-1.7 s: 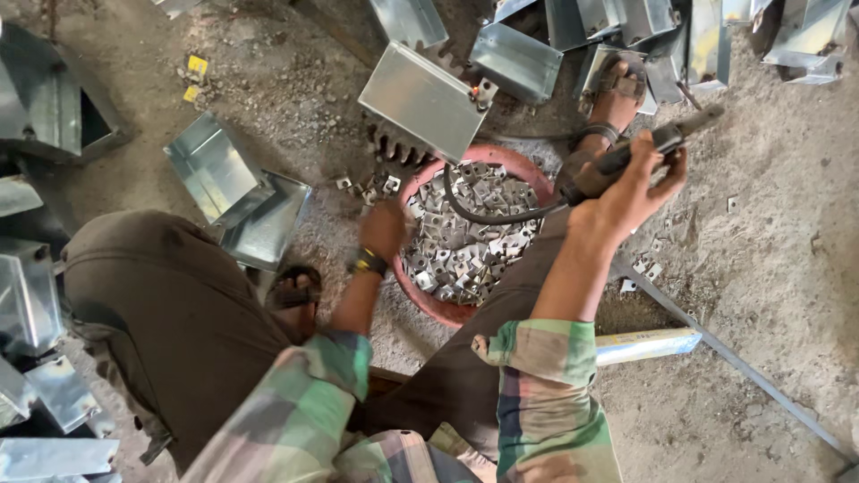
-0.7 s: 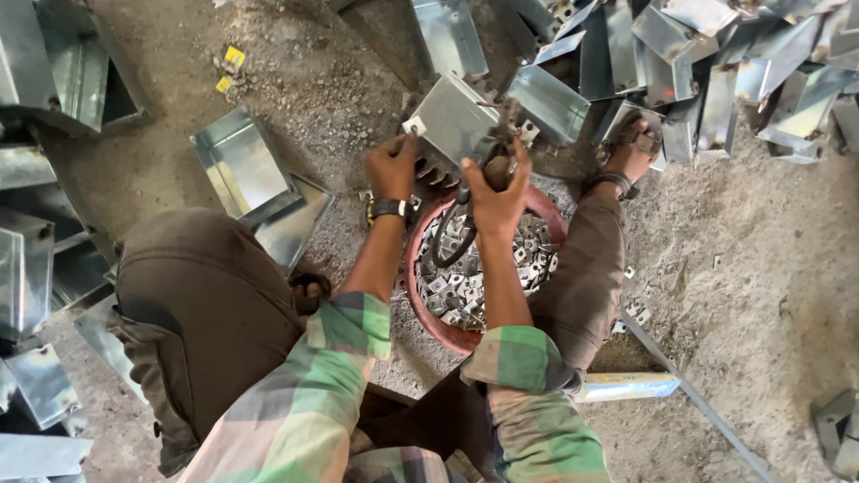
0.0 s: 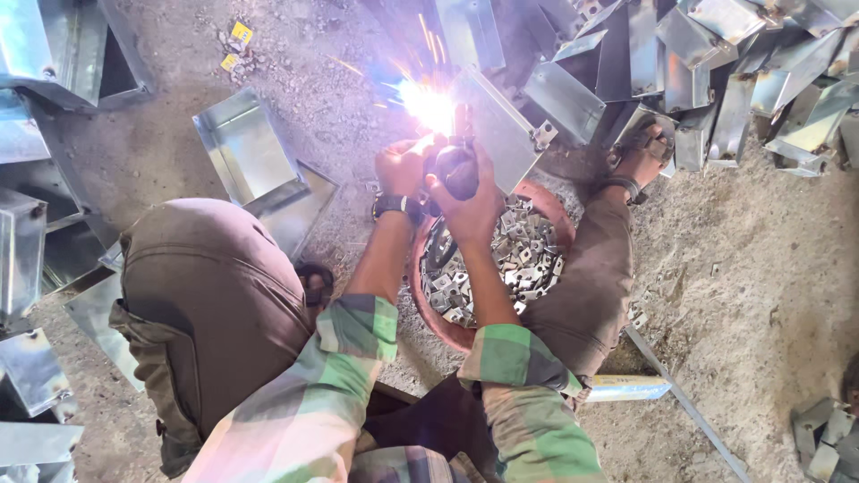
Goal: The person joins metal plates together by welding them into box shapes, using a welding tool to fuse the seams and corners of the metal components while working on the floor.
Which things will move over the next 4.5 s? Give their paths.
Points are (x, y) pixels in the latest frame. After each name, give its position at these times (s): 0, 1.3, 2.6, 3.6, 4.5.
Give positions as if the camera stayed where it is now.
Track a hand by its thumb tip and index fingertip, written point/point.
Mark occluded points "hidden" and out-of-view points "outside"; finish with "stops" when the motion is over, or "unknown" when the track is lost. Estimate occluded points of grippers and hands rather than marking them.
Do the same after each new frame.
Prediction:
welding electrode holder: (456, 158) (455, 164) (460, 169) (630, 206) (688, 284)
galvanized metal box: (491, 131) (491, 131) (491, 131) (491, 131) outside
short welding rod stub: hidden hidden hidden (663, 161) (746, 261)
left hand: (428, 139)/(429, 143) (428, 139)/(431, 141) (371, 83)/(360, 73) (458, 193)/(471, 193) outside
right hand: (430, 181)/(476, 141) (431, 183)/(477, 135) (435, 184)/(468, 149) (620, 205)/(657, 206) (699, 279)/(709, 285)

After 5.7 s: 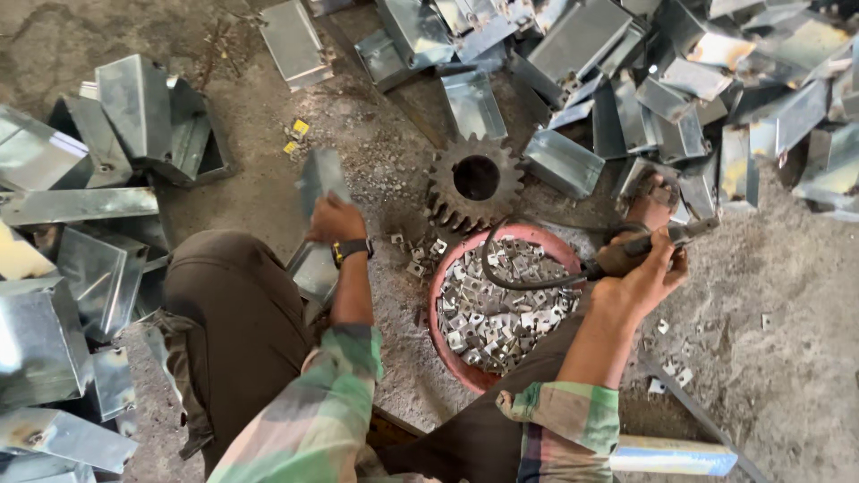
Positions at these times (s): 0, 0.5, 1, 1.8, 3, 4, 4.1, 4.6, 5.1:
welding electrode holder: (647, 243) (681, 265) (703, 281) (671, 253) (484, 177) (465, 170) (465, 168) (468, 170) (474, 171)
galvanized metal box: (322, 188) (495, 153) (493, 171) stops
short welding rod stub: hidden (730, 236) (758, 254) (721, 216) (481, 140) hidden hidden hidden hidden
left hand: (330, 194)/(331, 204) (445, 158)/(457, 155) (473, 239)/(481, 233) (451, 315)/(465, 308) (454, 169)/(446, 172) (444, 163)/(441, 169) (442, 165)/(440, 170) (440, 175)/(433, 172) (443, 164)/(443, 168)
right hand: (662, 231)/(668, 239) (698, 256)/(692, 263) (719, 274)/(725, 280) (677, 244)/(701, 253) (456, 188)/(497, 170) (438, 176)/(476, 158) (439, 177)/(478, 155) (441, 178)/(485, 157) (445, 179)/(489, 165)

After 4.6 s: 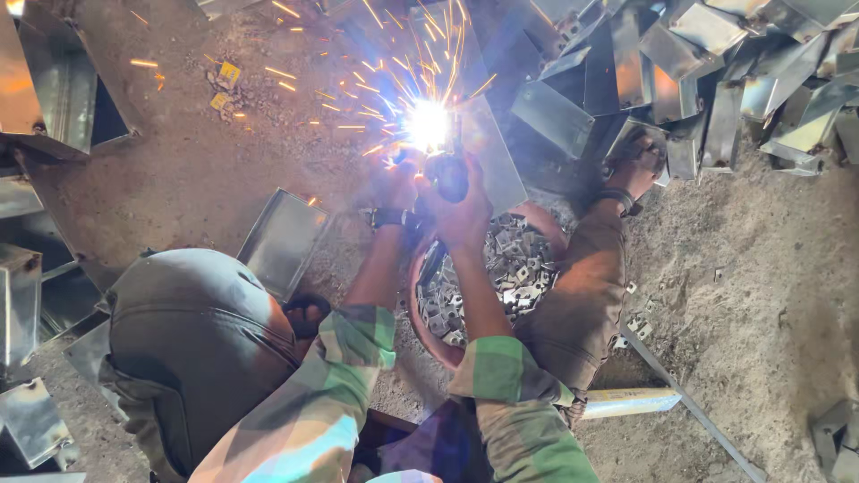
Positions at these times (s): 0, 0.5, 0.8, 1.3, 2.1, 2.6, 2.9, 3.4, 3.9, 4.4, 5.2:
welding electrode holder: (450, 169) (457, 171) (447, 185) (448, 185) (448, 188) (688, 268) (745, 302) (721, 277) (673, 231) (488, 174) (435, 164)
short welding rod stub: hidden hidden hidden hidden hidden (748, 232) (818, 289) (790, 257) hidden hidden hidden
small metal tab with hole: hidden (419, 133) (423, 134) hidden hidden (432, 142) (485, 202) (527, 170) stops
small metal tab with hole: hidden hidden hidden hidden hidden hidden hidden hidden (435, 256) (411, 141) (415, 141)
left hand: (411, 157)/(404, 154) (415, 149)/(415, 152) (418, 146)/(407, 142) (355, 103)/(344, 96) (369, 111)/(360, 98) (518, 213)/(531, 194) (506, 150)/(485, 142) (446, 217)/(422, 212) (439, 245)/(437, 247) (405, 143)/(413, 152) (411, 155)/(413, 154)
right hand: (420, 182)/(468, 151) (425, 184)/(474, 161) (418, 196)/(463, 173) (421, 195)/(462, 169) (421, 192)/(464, 166) (695, 250)/(728, 262) (770, 299)/(772, 309) (738, 275)/(755, 283) (665, 230)/(694, 234) (464, 190)/(507, 168) (410, 180)/(452, 151)

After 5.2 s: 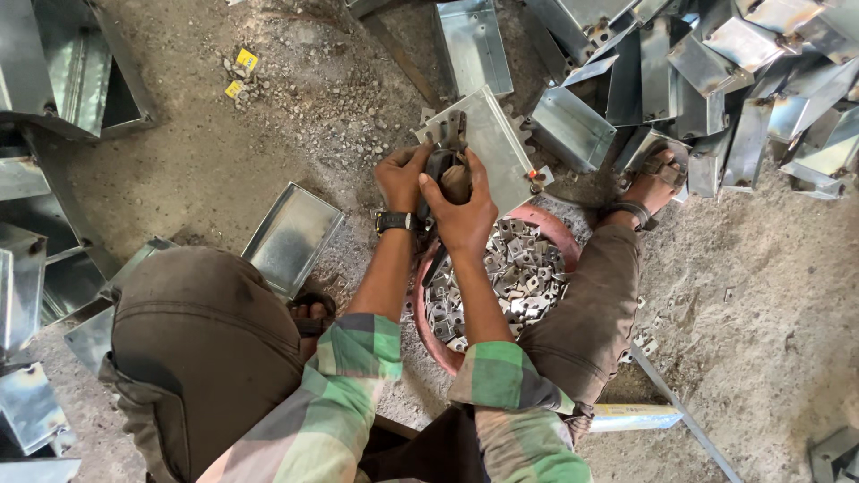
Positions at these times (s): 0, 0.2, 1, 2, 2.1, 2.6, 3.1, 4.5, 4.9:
welding electrode holder: (451, 164) (452, 167) (453, 167) (451, 184) (449, 188) (450, 183) (453, 185) (678, 298) (592, 271)
galvanized metal box: (483, 148) (483, 148) (483, 148) (483, 148) (483, 148) (483, 148) (483, 148) outside outside
short welding rod stub: hidden hidden hidden hidden hidden hidden hidden (748, 275) (649, 209)
left hand: (422, 150)/(424, 149) (420, 152)/(420, 150) (422, 151)/(422, 154) (366, 110)/(362, 105) (365, 108)/(359, 101) (365, 106)/(359, 101) (370, 110)/(362, 107) outside (525, 272)/(527, 232)
right hand: (423, 178)/(469, 150) (426, 177)/(468, 143) (426, 173)/(469, 141) (427, 195)/(466, 168) (427, 194)/(467, 168) (427, 193)/(459, 166) (426, 196)/(463, 170) (716, 301)/(706, 294) (629, 297)/(648, 264)

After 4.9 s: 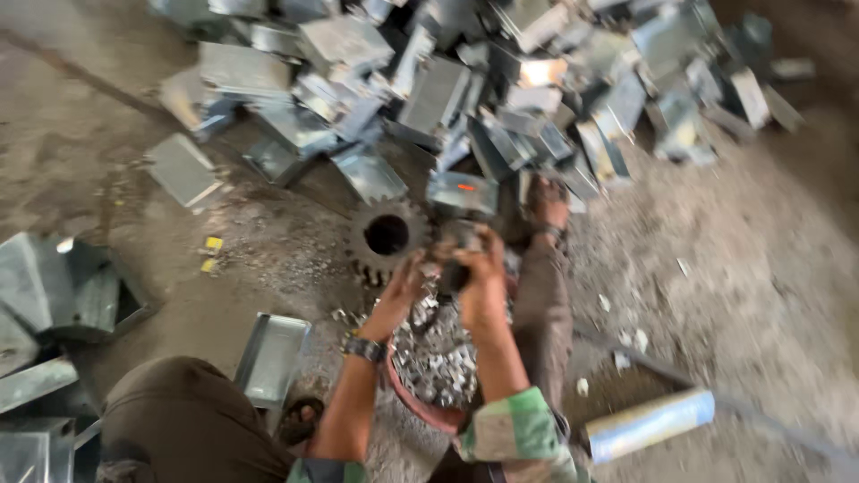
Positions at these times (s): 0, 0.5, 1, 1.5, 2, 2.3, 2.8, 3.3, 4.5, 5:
welding electrode holder: (456, 255) (349, 235) (342, 227) (373, 235) (413, 273) (394, 254) (414, 230) (441, 214) (414, 235) (438, 235)
long welding rod: hidden (564, 472) (532, 463) (482, 389) (409, 280) (346, 187) (326, 189) (298, 175) (288, 262) (307, 256)
short welding rod stub: (464, 189) (321, 188) hidden hidden hidden hidden hidden hidden hidden hidden
blue and yellow electrode carton: (650, 425) (665, 413) (620, 382) stops
left hand: (419, 284)/(416, 255) (375, 280)/(378, 262) (367, 265)/(361, 242) (408, 290)/(390, 263) (424, 315)/(412, 276) (400, 284)/(377, 259) (357, 293)/(357, 250) (353, 310)/(377, 256) (280, 266)/(270, 268) (298, 262)/(283, 265)
right hand: (461, 255)/(475, 226) (611, 413)/(616, 425) (559, 437)/(569, 455) (690, 481)/(682, 468) (422, 258)/(437, 232) (374, 288)/(391, 247) (399, 241)/(426, 212) (421, 230)/(441, 213) (403, 256)/(420, 228) (421, 251)/(436, 237)

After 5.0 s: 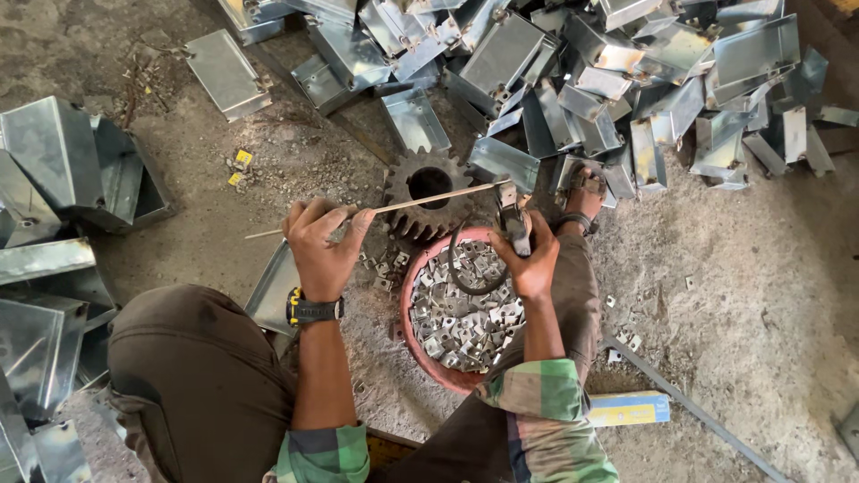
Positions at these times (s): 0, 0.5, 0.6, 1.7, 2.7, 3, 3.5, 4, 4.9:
welding electrode holder: (513, 223) (542, 232) (573, 245) (657, 296) (632, 292) (618, 276) (603, 261) (579, 255) (558, 246)
long welding rod: (380, 209) (477, 175) (494, 139) (662, 166) (568, 163) (542, 173) (516, 180) (508, 172) (504, 177)
small metal tab with hole: hidden hidden hidden hidden hidden (401, 280) (407, 162) (414, 157) hidden
left hand: (375, 213)/(356, 213) (358, 222)/(341, 218) (344, 258)/(332, 257) (395, 219)/(398, 215) (469, 324)/(472, 319) (411, 278)/(411, 279) (399, 167)/(397, 169) (404, 163)/(404, 167) (401, 161)/(404, 173)
right hand: (492, 235)/(508, 224) (514, 260)/(541, 227) (552, 251)/(576, 230) (643, 301)/(659, 286) (601, 300)/(639, 285) (583, 286)/(635, 261) (567, 279)/(629, 248) (541, 273)/(607, 236) (515, 274)/(583, 236)

